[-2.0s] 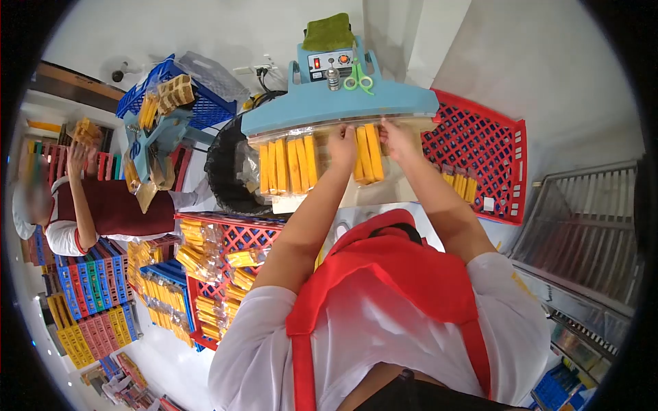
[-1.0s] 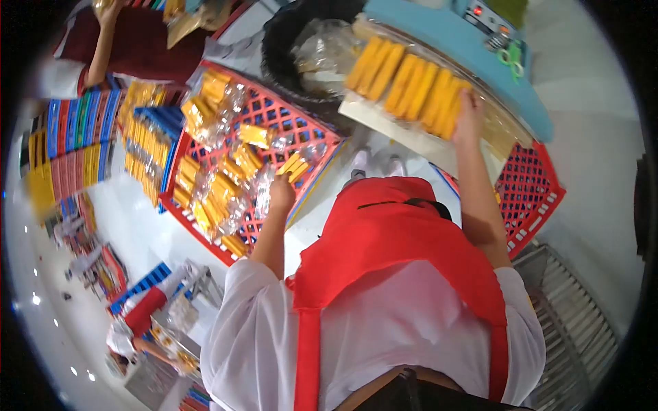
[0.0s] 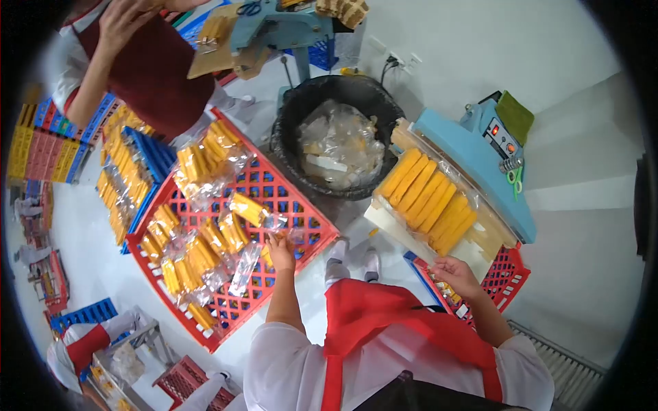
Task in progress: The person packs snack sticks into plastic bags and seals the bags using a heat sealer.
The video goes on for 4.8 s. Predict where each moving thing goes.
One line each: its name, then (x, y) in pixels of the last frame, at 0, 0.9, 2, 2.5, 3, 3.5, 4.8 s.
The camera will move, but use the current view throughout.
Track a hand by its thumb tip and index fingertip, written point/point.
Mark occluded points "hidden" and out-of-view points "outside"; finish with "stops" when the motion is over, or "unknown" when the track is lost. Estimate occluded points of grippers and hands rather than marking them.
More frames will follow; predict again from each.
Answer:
clear bag of yellow snack sticks: (270, 253) (365, 278) (396, 263) (398, 263) (397, 263) (401, 262) (462, 248)
left hand: (289, 243)/(285, 239) (367, 258)/(375, 252) (416, 240)/(414, 242) (414, 239)/(411, 244) (414, 240)/(411, 245) (407, 243)/(406, 248) (446, 231)/(440, 181)
right hand: (439, 266)/(437, 260) (449, 257)/(461, 230) (446, 240)/(476, 218) (444, 220)/(458, 196) (436, 216)/(445, 192) (443, 218)/(453, 194) (484, 251)/(507, 197)

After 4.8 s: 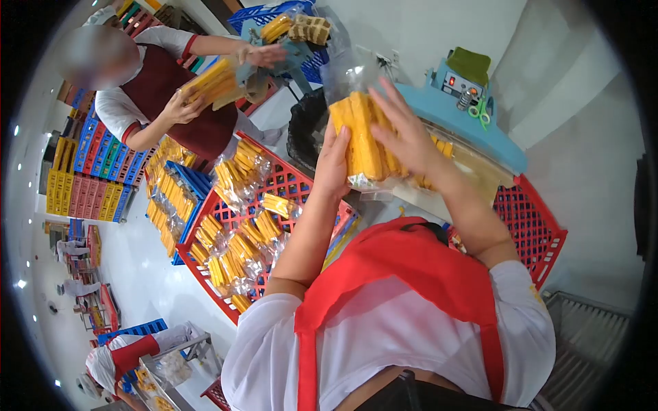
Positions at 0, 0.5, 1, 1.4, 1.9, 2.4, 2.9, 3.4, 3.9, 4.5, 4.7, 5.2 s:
clear bag of yellow snack sticks: (364, 136) (356, 112) (423, 116) (498, 151) (503, 181) (508, 177) (511, 179) (504, 193) (502, 208) (491, 215) stops
left hand: (347, 127)/(344, 106) (335, 111)/(358, 102) (403, 92)/(394, 68) (485, 125)/(502, 137) (501, 145)/(501, 141) (499, 150)/(508, 165) (492, 141)/(499, 149) (493, 175)/(495, 173) (490, 194)/(494, 190) (488, 191)/(497, 192) (493, 188)/(502, 185) (495, 195)/(500, 193)
right hand: (373, 128)/(373, 90) (369, 72)/(366, 68) (449, 93)/(444, 76) (514, 123)/(499, 118) (517, 163)/(516, 154) (514, 142)/(512, 160) (523, 148)/(520, 143) (512, 182)/(509, 178) (507, 204)/(506, 201) (503, 196)/(508, 195) (506, 195)/(509, 186) (499, 201)/(495, 195)

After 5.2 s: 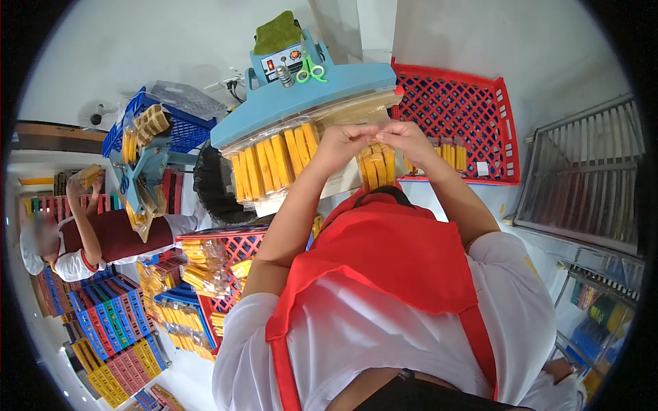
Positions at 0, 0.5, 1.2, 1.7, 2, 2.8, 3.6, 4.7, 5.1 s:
clear bag of yellow snack sticks: (376, 164) (385, 159) (361, 134) (336, 141) stops
clear bag of yellow snack sticks: (243, 269) (243, 269) (243, 269) (243, 269) (243, 269) (230, 273) (194, 315) (190, 263) (180, 242)
left hand: (370, 139)/(375, 131) (374, 132)/(371, 124) (344, 112)/(334, 111) (277, 231)/(277, 227) (291, 274)/(293, 277) (258, 260)/(256, 259) (142, 300)/(141, 286) (166, 254)/(176, 225) (162, 237)/(173, 207)
right hand: (380, 138)/(375, 134) (388, 118)/(385, 123) (358, 114)/(358, 108) (337, 120)/(338, 113) (342, 118)/(342, 114) (358, 85)/(359, 82) (207, 268)/(213, 286) (167, 244)/(156, 229) (153, 200)/(158, 200)

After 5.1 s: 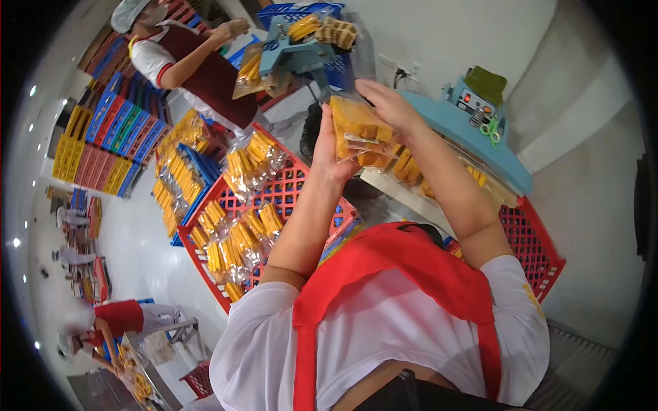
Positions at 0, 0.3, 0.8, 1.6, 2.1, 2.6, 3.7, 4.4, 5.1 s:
clear bag of yellow snack sticks: (361, 128) (467, 141) (513, 223) (531, 226) (518, 222) (511, 224) (505, 237) (509, 240) (510, 241)
left hand: (326, 107)/(363, 103) (465, 116)/(453, 86) (504, 232)/(512, 204) (524, 210)/(533, 181) (507, 221)/(515, 197) (509, 212)/(508, 214) (509, 215)/(510, 217) (505, 215)/(509, 218) (517, 228)/(522, 227)
right hand: (363, 80)/(352, 84) (490, 128)/(470, 116) (495, 235)/(509, 223) (523, 235)/(541, 222) (518, 231)/(526, 224) (524, 231)/(521, 227) (518, 231)/(519, 228) (522, 233)/(525, 232) (519, 233)/(518, 227)

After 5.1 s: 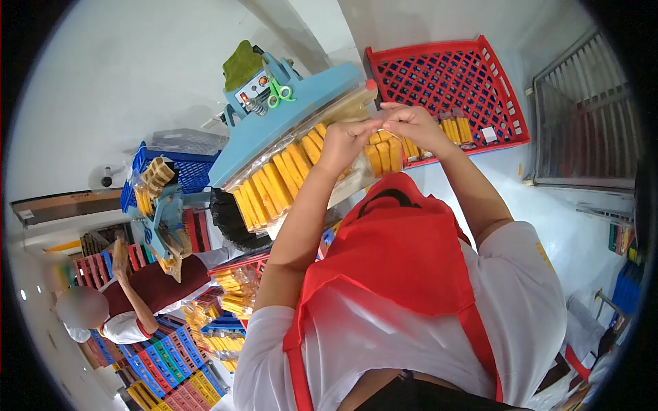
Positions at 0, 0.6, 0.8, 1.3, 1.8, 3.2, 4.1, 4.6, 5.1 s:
clear bag of yellow snack sticks: (383, 152) (389, 139) (382, 132) (368, 123) (353, 133) (344, 134) hidden hidden hidden
clear bag of yellow snack sticks: hidden hidden hidden hidden (290, 305) (290, 305) (290, 305) (283, 312) (262, 335)
left hand: (376, 130)/(379, 121) (366, 111)/(365, 107) (358, 107)/(358, 106) (345, 102)/(342, 103) (301, 219)/(296, 209) (271, 235)/(276, 234) (310, 314)/(313, 311) (293, 326)/(298, 326) (252, 339)/(252, 339)
right hand: (386, 126)/(382, 122) (381, 99)/(381, 102) (369, 95)/(370, 99) (363, 103)/(360, 104) (351, 111)/(350, 112) (338, 101)/(343, 93) (261, 232)/(260, 231) (241, 249)/(239, 247) (226, 287)/(227, 284)

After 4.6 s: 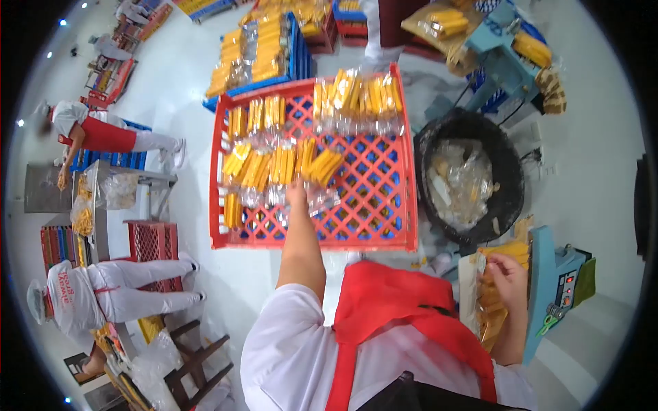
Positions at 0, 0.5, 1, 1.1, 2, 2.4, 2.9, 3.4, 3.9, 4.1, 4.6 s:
clear bag of yellow snack sticks: (324, 167) (334, 198) (421, 131) (406, 133) (419, 158) (364, 188) (381, 208) (369, 189) (386, 225) (391, 226) (401, 182)
left hand: (301, 178)/(298, 181) (329, 180)/(327, 177) (418, 188)/outside (422, 208)/(300, 64) (402, 293)/(311, 151) (321, 284)/(298, 162) (381, 318)/(281, 184) (357, 297)/(256, 203) (338, 253)/(399, 212) (338, 240)/(407, 217) (377, 209)/(330, 141)
right hand: (494, 266)/(494, 256) (468, 231)/(462, 216) (497, 217)/(429, 183) (504, 227)/(431, 166) (477, 215)/(432, 175) (419, 281)/(405, 197) (429, 220)/(385, 217) (382, 272)/(378, 202) (373, 195)/(361, 122) (382, 181)/(371, 132) (448, 202)/(403, 172)

